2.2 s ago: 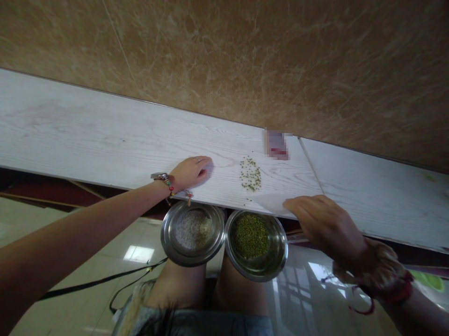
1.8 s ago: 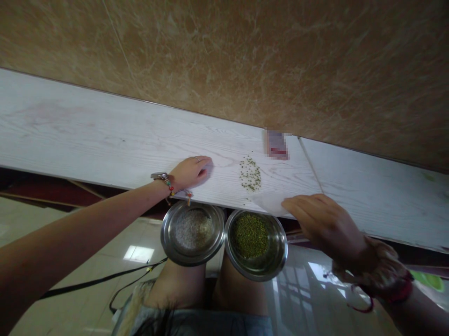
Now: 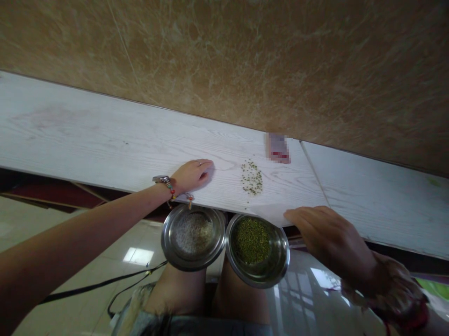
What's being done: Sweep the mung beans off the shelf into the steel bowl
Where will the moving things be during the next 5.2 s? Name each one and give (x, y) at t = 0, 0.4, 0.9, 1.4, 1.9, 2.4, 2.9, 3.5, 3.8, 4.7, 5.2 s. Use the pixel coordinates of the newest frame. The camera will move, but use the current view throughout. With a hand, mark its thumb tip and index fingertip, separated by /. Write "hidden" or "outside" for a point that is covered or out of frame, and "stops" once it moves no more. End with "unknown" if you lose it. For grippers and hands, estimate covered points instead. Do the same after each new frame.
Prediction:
translucent plastic scraper: (275, 214) (268, 211) (266, 212) (278, 212) (272, 199) (257, 188) (275, 195) (263, 206) (278, 217) (285, 215) (292, 220)
right hand: (299, 221)/(287, 226) (293, 216)/(282, 221) (291, 218)/(280, 222) (309, 220)/(289, 222) (297, 203)/(282, 203) (277, 191)/(265, 191) (299, 198)/(283, 196) (288, 208)/(272, 208) (303, 226)/(286, 220) (314, 228)/(292, 219) (325, 232)/(301, 227)

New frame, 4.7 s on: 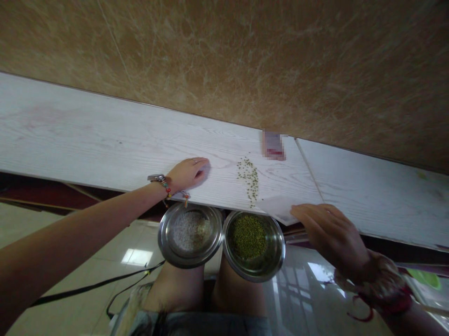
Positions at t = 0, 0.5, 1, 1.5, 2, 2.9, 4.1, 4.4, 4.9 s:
translucent plastic scraper: (279, 210) (286, 215) (269, 202) (281, 204) (274, 206) (261, 177) (256, 191) (264, 194) (271, 201)
small pile of mung beans: (249, 178) (249, 178) (249, 179) (249, 178) (248, 178) (245, 169) stops
right hand: (307, 221)/(285, 214) (317, 225)/(294, 221) (297, 209)/(278, 210) (312, 210)/(294, 211) (298, 213)/(286, 213) (278, 179)/(266, 177) (280, 193)/(264, 195) (288, 196)/(273, 196) (299, 203)/(282, 200)

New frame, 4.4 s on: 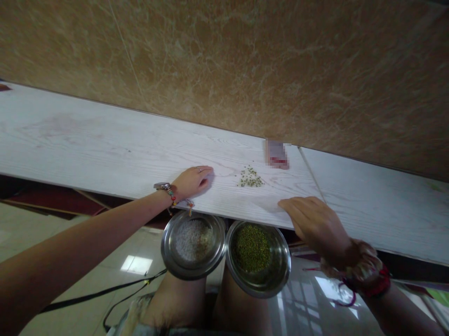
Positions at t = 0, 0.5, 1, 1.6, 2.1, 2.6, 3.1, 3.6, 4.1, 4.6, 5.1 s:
translucent plastic scraper: (268, 204) (276, 211) (271, 220) (300, 213) (279, 189) (265, 199) (273, 208) (277, 207) (274, 204) (276, 206) (272, 210)
right hand: (293, 206)/(277, 206) (304, 214)/(287, 210) (296, 228)/(283, 227) (324, 220)/(311, 215) (297, 193)/(286, 189) (283, 203)/(272, 201) (296, 215)/(278, 210) (302, 214)/(286, 210) (296, 208)/(283, 206) (298, 209)/(284, 207) (296, 215)/(282, 214)

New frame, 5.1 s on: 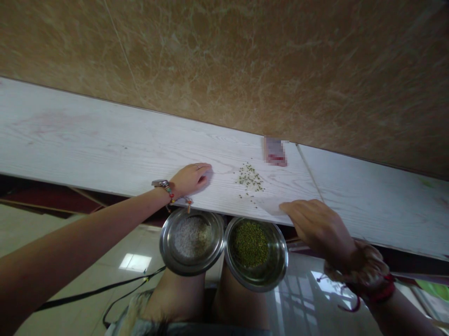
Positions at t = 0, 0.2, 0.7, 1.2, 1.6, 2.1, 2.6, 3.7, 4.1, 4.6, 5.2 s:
translucent plastic scraper: (271, 206) (274, 204) (276, 201) (275, 201) (276, 204) (270, 203) (270, 198) (258, 199) (254, 197) (252, 203) (264, 211)
right hand: (294, 212)/(281, 210) (297, 209)/(283, 207) (297, 206)/(285, 204) (297, 205)/(282, 204) (300, 208)/(284, 208) (294, 208)/(279, 206) (292, 203)/(278, 201) (280, 201)/(268, 202) (275, 201)/(263, 201) (280, 204)/(263, 207) (290, 216)/(276, 216)

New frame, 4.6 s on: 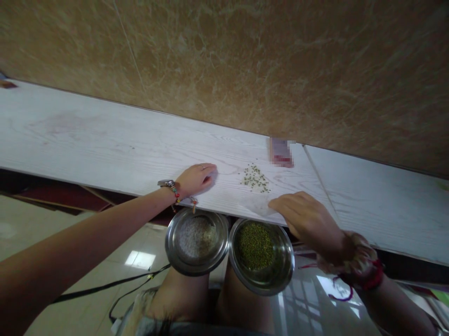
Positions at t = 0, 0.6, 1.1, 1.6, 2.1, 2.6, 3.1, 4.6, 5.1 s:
translucent plastic scraper: (258, 204) (270, 213) (281, 187) (254, 179) (264, 204) (284, 192) (268, 168) (271, 167) (257, 159)
left hand: (209, 178)/(217, 172) (209, 178)/(217, 172) (210, 178)/(216, 172) (210, 178)/(216, 171) (210, 178)/(216, 171) (210, 178)/(216, 171) (210, 178)/(215, 171) (213, 165)/(218, 157) (214, 165)/(217, 156)
right hand: (287, 206)/(269, 209) (297, 218)/(283, 218) (301, 190)/(287, 185) (270, 182)/(261, 181) (283, 220)/(269, 215) (303, 202)/(290, 195) (280, 167)/(271, 164) (280, 165)/(269, 163) (269, 156)/(261, 155)

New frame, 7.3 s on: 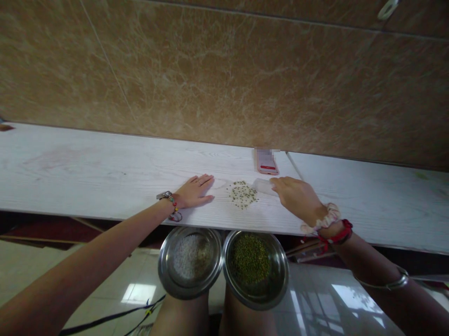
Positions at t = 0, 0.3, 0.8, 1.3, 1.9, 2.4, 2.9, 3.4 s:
translucent plastic scraper: (263, 186) (264, 192) (261, 204) (265, 205) (270, 212) (276, 216) (271, 210) (272, 211)
right hand: (276, 187)/(270, 187) (279, 194)/(271, 193) (278, 205)/(269, 204) (282, 204)/(273, 202) (292, 212)/(279, 211) (298, 216)/(285, 214) (293, 211)/(280, 210) (297, 209)/(281, 211)

